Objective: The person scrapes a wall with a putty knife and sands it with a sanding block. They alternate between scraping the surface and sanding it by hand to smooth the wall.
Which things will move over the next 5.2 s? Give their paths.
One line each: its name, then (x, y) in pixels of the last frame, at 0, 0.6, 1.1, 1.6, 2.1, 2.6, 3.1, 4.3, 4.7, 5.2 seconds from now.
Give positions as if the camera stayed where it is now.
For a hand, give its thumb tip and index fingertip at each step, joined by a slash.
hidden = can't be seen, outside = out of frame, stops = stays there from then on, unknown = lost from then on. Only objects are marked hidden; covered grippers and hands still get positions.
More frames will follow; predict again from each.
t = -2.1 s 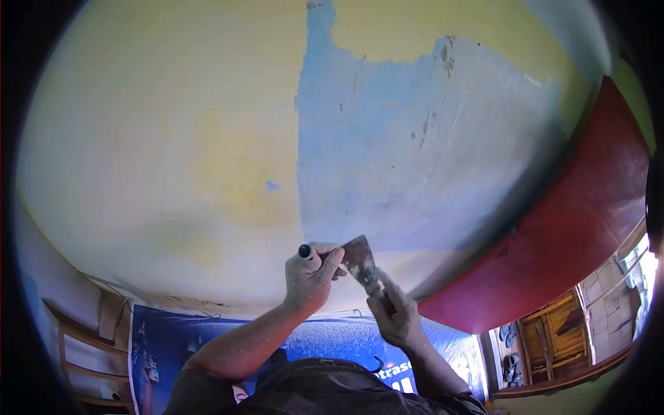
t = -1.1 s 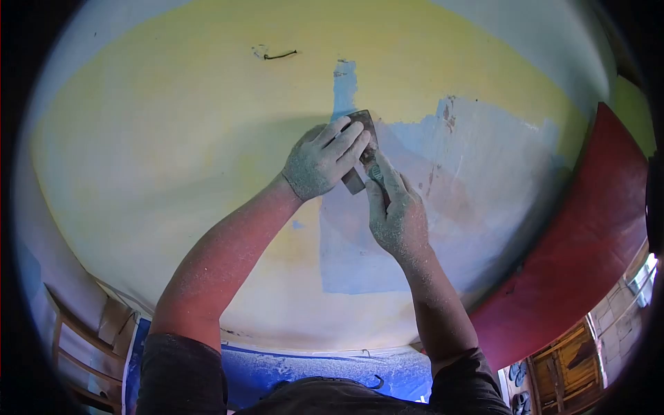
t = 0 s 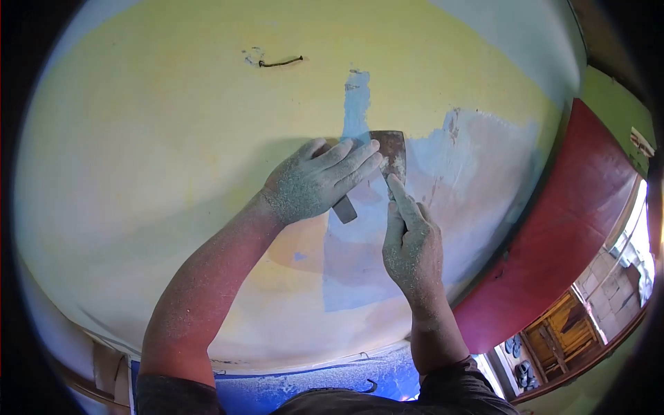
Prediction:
metal putty knife: (392, 175) (392, 172) (390, 152) (397, 168) (399, 140) (396, 150) (397, 124) (397, 132) (387, 170) (391, 139)
left hand: (341, 179)/(377, 154) (342, 183)/(379, 155) (345, 180)/(377, 150) (339, 183)/(377, 159) (346, 192)/(370, 154) (342, 187)/(365, 154) (347, 188)/(363, 156) (344, 189)/(360, 156) stops
right hand: (394, 207)/(393, 177) (393, 201)/(391, 174) (390, 187)/(388, 154) (397, 200)/(394, 170) (400, 173)/(398, 142) (398, 185)/(395, 154) (397, 158)/(396, 125) (400, 162)/(397, 133) (387, 199)/(387, 170) (392, 172)/(392, 142)

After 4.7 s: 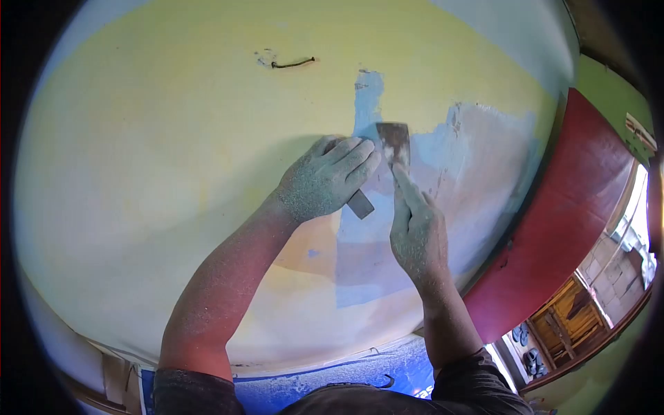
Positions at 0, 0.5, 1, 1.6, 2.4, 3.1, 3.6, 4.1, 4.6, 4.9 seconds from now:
metal putty knife: (398, 164) (402, 134) (400, 131) (398, 296) (414, 329) (452, 270) (434, 182) (417, 174) (413, 176) (416, 160)
brown sandpaper piece: (351, 193) (350, 193) (351, 194) (352, 193) (376, 61) (376, 188) (371, 194) (380, 188) stops
left hand: (353, 181)/(372, 155) (354, 181)/(371, 153) (354, 180)/(372, 152) (367, 183)/(368, 159) (365, 68)/(375, 44) (361, 190)/(376, 178) (372, 197)/(369, 182) (380, 192)/(374, 178) stops
right hand: (400, 191)/(398, 164) (404, 165)/(402, 137) (399, 165)/(399, 131) (396, 311)/(410, 290) (418, 342)/(420, 327) (456, 292)/(458, 269) (434, 214)/(435, 184) (416, 197)/(416, 172) (414, 197)/(412, 175) (417, 183)/(414, 162)

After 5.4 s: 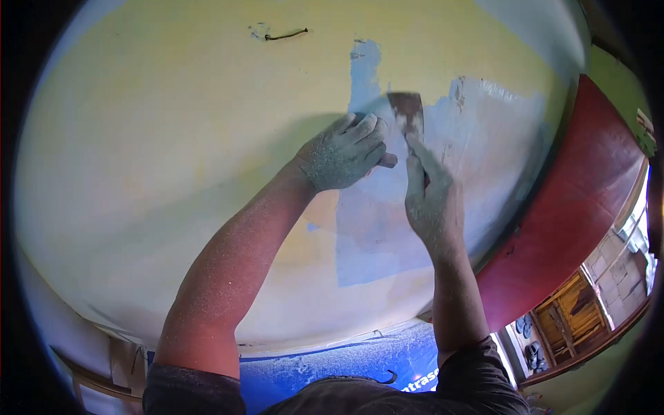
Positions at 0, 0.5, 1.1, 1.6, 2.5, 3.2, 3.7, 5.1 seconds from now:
metal putty knife: (413, 136) (417, 106) (412, 129) (416, 99) (416, 119) (408, 142) (405, 132) (409, 124)
right hand: (416, 160)/(413, 141) (418, 131)/(414, 113) (415, 151)/(412, 130) (418, 125)/(414, 104) (419, 140)/(413, 119) (409, 170)/(405, 148) (407, 160)/(404, 136) (412, 148)/(408, 130)

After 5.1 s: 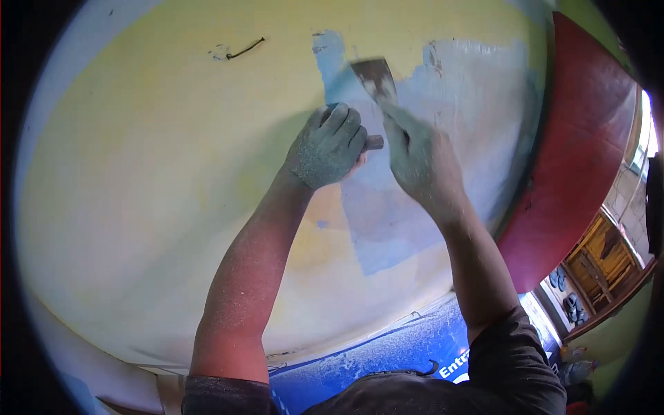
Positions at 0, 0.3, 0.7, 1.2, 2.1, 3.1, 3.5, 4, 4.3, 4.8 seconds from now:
metal putty knife: (386, 101) (383, 93) (386, 94) (392, 102) (381, 65) (383, 101) (410, 157) (422, 322) (434, 319) (433, 303)
brown sandpaper piece: (366, 142) (366, 143) (366, 143) (366, 143) (365, 143) (365, 144) (365, 148) (371, 151) (391, 273) (403, 324)
left hand: (360, 146)/(355, 133) (359, 149)/(355, 134) (358, 146)/(355, 133) (358, 146)/(353, 135) (358, 145)/(353, 134) (359, 148)/(353, 133) (358, 158)/(353, 134) (366, 157)/(367, 141) (390, 279)/(383, 277) (403, 319)/(406, 329)
right hand: (394, 124)/(387, 107) (393, 121)/(385, 102) (397, 121)/(387, 104) (400, 122)/(391, 101) (392, 90)/(382, 74) (390, 127)/(382, 101) (417, 185)/(425, 153) (425, 333)/(428, 322) (433, 331)/(439, 323) (427, 325)/(438, 314)

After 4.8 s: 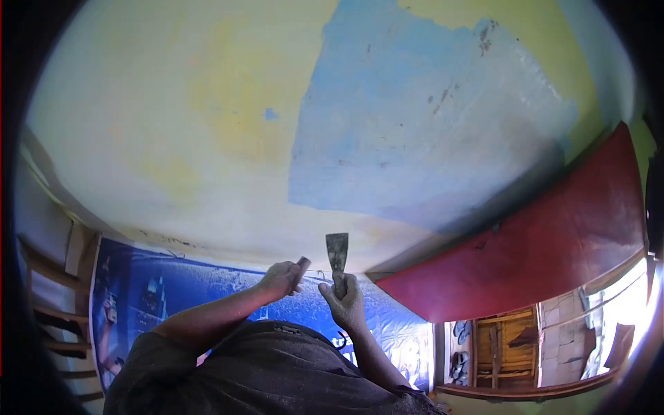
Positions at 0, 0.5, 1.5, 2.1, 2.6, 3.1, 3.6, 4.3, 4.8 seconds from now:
metal putty knife: (338, 268) (335, 262) (360, 273) (350, 273) (331, 269) (317, 266) (319, 260) (385, 259) (390, 237)
brown sandpaper piece: (299, 271) (312, 283) (335, 287) (327, 284) (310, 287) (288, 280) (286, 274) (348, 269) (329, 241)
left hand: (301, 265)/(299, 278) (312, 273)/(310, 278) (326, 289)/(327, 278) (331, 289)/(326, 276) (312, 295)/(317, 279) (289, 277)/(276, 269) (289, 273)/(294, 266) (346, 266)/(336, 263) (331, 239)/(334, 238)
right hand: (319, 286)/(337, 282) (310, 292)/(330, 280) (340, 293)/(351, 288) (328, 298)/(341, 287) (302, 297)/(321, 282) (287, 283)/(307, 282) (287, 278)/(308, 272) (356, 279)/(367, 268) (363, 255)/(370, 249)

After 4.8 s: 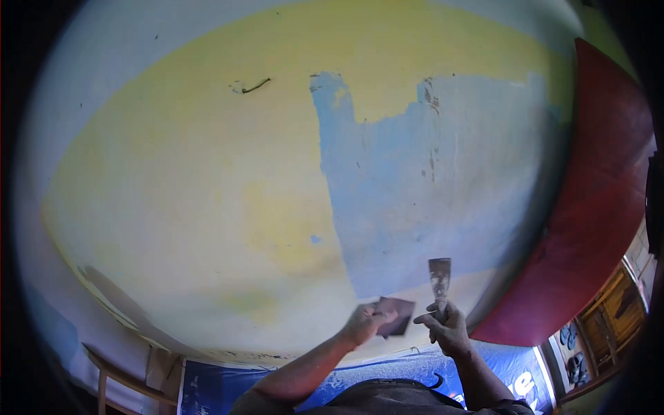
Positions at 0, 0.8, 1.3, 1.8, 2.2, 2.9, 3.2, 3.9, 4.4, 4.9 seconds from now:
metal putty knife: (441, 294) (451, 300) (441, 298) (434, 265) (395, 170) (380, 164) (380, 162) (378, 160) (375, 124) (375, 137)
brown sandpaper piece: (393, 316) (326, 126) (329, 105) (302, 111) stops
left hand: (393, 314)/(397, 313) (339, 139)/(341, 111) (345, 119)/(343, 90) (317, 125)/(325, 93) stops
right hand: (424, 317)/(429, 310) (440, 320)/(440, 314) (434, 315)/(432, 312) (439, 279)/(439, 254) (396, 194)/(396, 167) (383, 186)/(381, 164) (382, 182)/(383, 161) (383, 173)/(380, 157) (381, 141)/(377, 127) (381, 153)/(377, 138)

